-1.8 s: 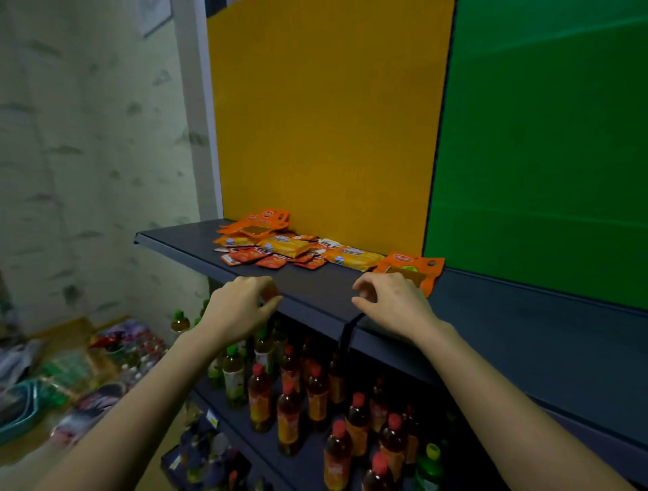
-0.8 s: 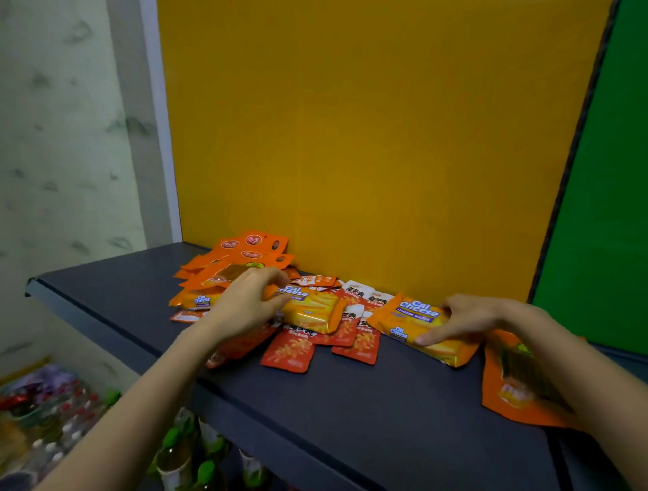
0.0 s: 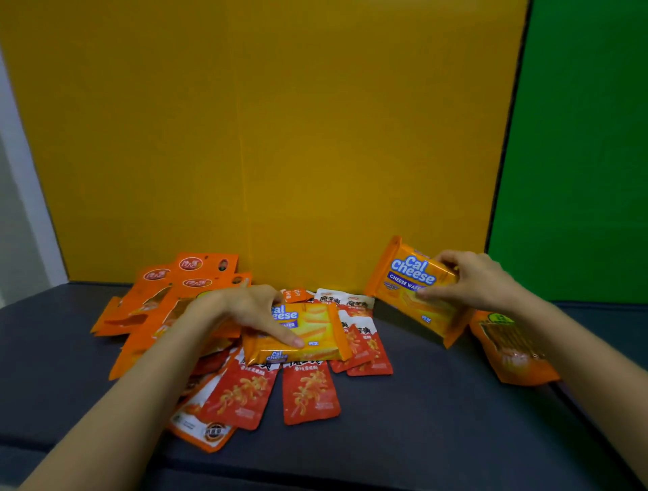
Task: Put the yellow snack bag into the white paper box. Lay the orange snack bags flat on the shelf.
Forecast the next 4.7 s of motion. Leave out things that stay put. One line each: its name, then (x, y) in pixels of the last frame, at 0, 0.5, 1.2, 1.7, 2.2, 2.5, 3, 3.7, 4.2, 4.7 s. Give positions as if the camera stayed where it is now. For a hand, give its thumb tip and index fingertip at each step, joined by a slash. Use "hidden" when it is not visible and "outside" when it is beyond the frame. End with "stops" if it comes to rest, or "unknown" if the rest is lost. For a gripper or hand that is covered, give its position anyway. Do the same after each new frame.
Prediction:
yellow Cal Cheese wafer pack: (420, 291) (467, 297) outside hidden outside outside outside outside outside outside
yellow Cal Cheese wafer pack: (297, 332) (304, 321) outside outside outside outside outside outside outside hidden
left hand: (304, 340)/(287, 305) (304, 315)/(302, 286) outside outside outside outside outside outside outside outside
right hand: (412, 293)/(425, 272) (464, 299)/(481, 285) outside unknown

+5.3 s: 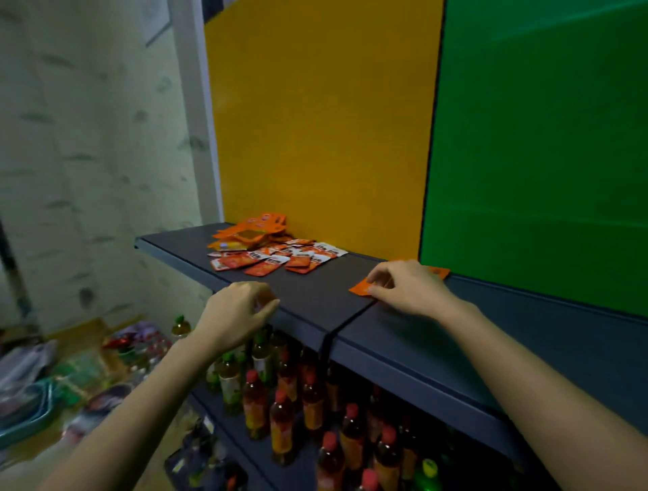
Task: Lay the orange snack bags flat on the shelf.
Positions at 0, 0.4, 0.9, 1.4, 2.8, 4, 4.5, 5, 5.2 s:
orange spicy strip snack bag: (246, 234) (246, 234) (246, 234) (245, 231) (297, 222) hidden hidden hidden hidden
orange spicy strip snack bag: hidden hidden (220, 217) (223, 220) (266, 199) hidden hidden hidden hidden
left hand: (282, 293)/(276, 294) (206, 271)/(204, 277) (201, 233)/(200, 237) (211, 221)/(211, 225) (258, 194)/(256, 190) unknown
right hand: (363, 285)/(363, 279) (276, 258)/(280, 258) (256, 224)/(269, 234) (263, 229)/(266, 227) (325, 223)/(319, 224) unknown

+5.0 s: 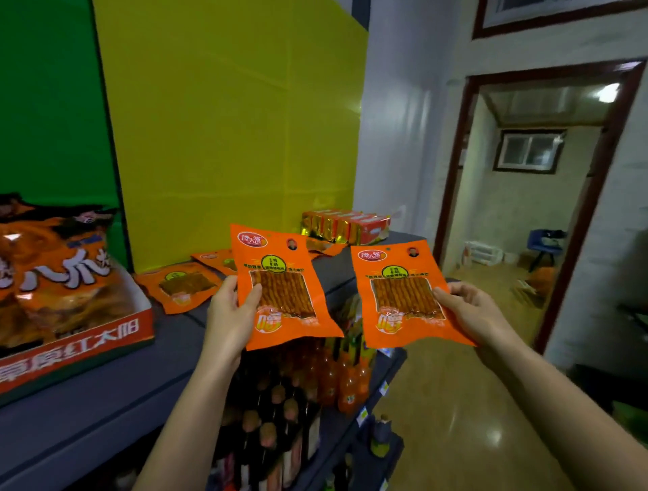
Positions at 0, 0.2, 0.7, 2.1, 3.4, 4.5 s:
orange spicy strip snack bag: (405, 295) (364, 277) (282, 264) hidden hidden hidden
orange spicy strip snack bag: (282, 290) (257, 285) (224, 295) (218, 312) stops
left hand: (258, 281)/(264, 274) (237, 276)/(239, 272) (201, 285)/(195, 292) unknown
right hand: (432, 287)/(437, 292) (386, 268)/(390, 271) (301, 251)/(302, 251) outside unknown

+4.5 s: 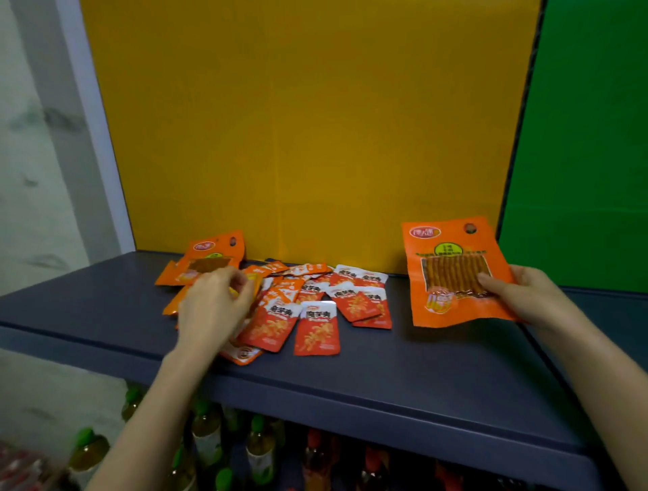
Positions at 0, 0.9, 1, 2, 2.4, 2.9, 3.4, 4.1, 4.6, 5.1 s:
orange spicy strip snack bag: (456, 272) (374, 287) (374, 287) outside outside hidden hidden hidden hidden hidden
orange spicy strip snack bag: (208, 261) (216, 261) (214, 261) (457, 243) outside hidden hidden hidden hidden hidden
left hand: (251, 276)/(246, 282) (222, 267)/(190, 263) (217, 267)/(196, 265) (448, 239)/(443, 228) outside unknown
right hand: (474, 275)/(470, 272) (389, 283)/(391, 272) (390, 285)/(391, 273) outside unknown

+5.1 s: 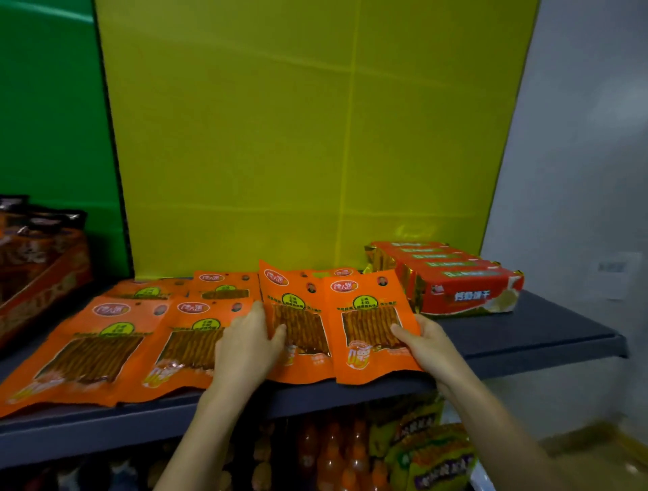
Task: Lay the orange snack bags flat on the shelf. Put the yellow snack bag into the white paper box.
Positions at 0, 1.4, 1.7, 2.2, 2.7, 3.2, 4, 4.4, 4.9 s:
orange spicy strip snack bag: (298, 327) (238, 352) hidden hidden hidden hidden hidden hidden hidden
left hand: (283, 317)/(263, 305) outside unknown
right hand: (390, 319)/(384, 316) outside unknown

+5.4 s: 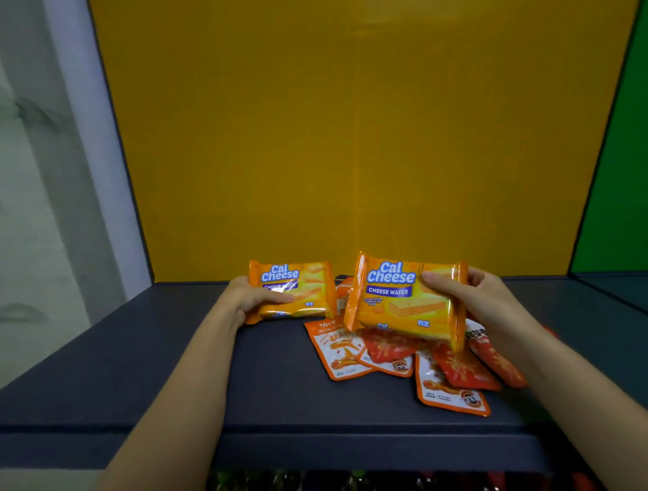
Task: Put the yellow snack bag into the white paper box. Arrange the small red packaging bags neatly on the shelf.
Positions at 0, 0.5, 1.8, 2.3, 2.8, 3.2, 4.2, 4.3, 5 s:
yellow Cal Cheese wafer pack: (407, 300) (550, 308) outside outside outside outside outside outside hidden
yellow Cal Cheese wafer pack: (291, 291) (364, 246) outside outside outside outside outside outside hidden
left hand: (293, 298)/(279, 288) (367, 243)/(363, 236) outside outside outside outside outside outside outside
right hand: (422, 274)/(425, 272) (584, 278)/(569, 293) outside outside outside outside outside outside outside

